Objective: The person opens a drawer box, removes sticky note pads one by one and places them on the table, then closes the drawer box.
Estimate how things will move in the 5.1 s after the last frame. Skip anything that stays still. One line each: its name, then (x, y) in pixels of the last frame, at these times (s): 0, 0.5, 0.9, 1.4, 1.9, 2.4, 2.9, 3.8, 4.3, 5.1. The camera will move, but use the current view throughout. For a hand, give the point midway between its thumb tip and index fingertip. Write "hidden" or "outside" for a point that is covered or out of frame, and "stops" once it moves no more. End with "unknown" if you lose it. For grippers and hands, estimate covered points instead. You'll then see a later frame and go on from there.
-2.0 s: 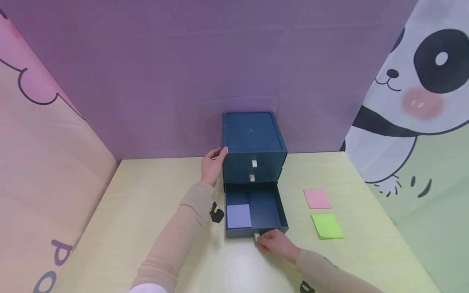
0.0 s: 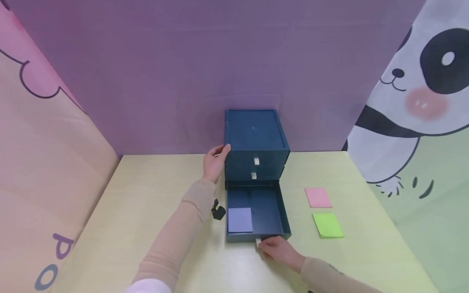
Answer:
purple sticky note pad: (240, 220) (240, 220) (240, 220) (240, 220) (240, 220) (240, 220) (240, 220) (241, 217) (242, 215) (242, 210)
right hand: (261, 251) (260, 233) (248, 204) (241, 200) (240, 207) (243, 214) (243, 214) (248, 207) (247, 204) (248, 200)

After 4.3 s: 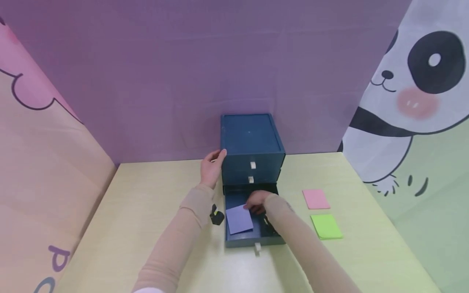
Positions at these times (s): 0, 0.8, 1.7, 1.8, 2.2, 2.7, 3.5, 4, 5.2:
purple sticky note pad: (240, 219) (240, 215) (256, 211) (259, 210) (267, 211) (280, 215) (308, 226) (322, 246) (338, 256)
right hand: (246, 209) (246, 204) (262, 199) (265, 199) (273, 200) (286, 204) (316, 216) (332, 234) (348, 244)

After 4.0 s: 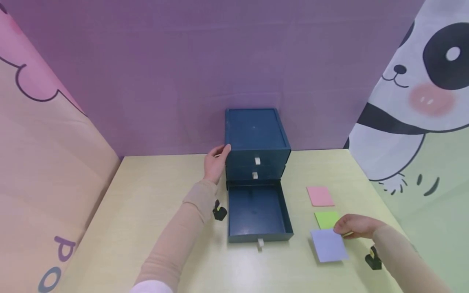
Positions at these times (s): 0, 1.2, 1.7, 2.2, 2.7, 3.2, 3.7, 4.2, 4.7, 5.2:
purple sticky note pad: (329, 245) (346, 257) stops
right hand: (336, 232) (353, 243) (352, 239) (354, 235) (329, 214) (304, 211) (285, 214) (273, 242) (267, 258) (262, 253)

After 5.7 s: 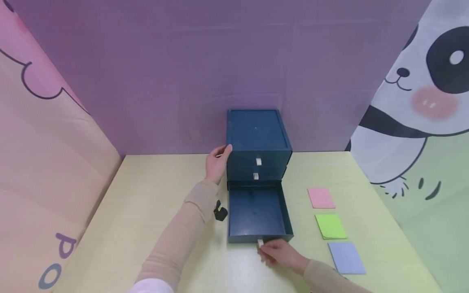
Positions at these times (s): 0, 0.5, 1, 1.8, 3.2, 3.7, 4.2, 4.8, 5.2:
dark blue drawer with white pull tab: (259, 216) (259, 214) (258, 212) (257, 208) (255, 202) (255, 199) (255, 197) (255, 194) (255, 191)
right hand: (260, 251) (259, 248) (258, 243) (259, 235) (255, 221) (255, 216) (255, 212) (255, 207) (255, 202)

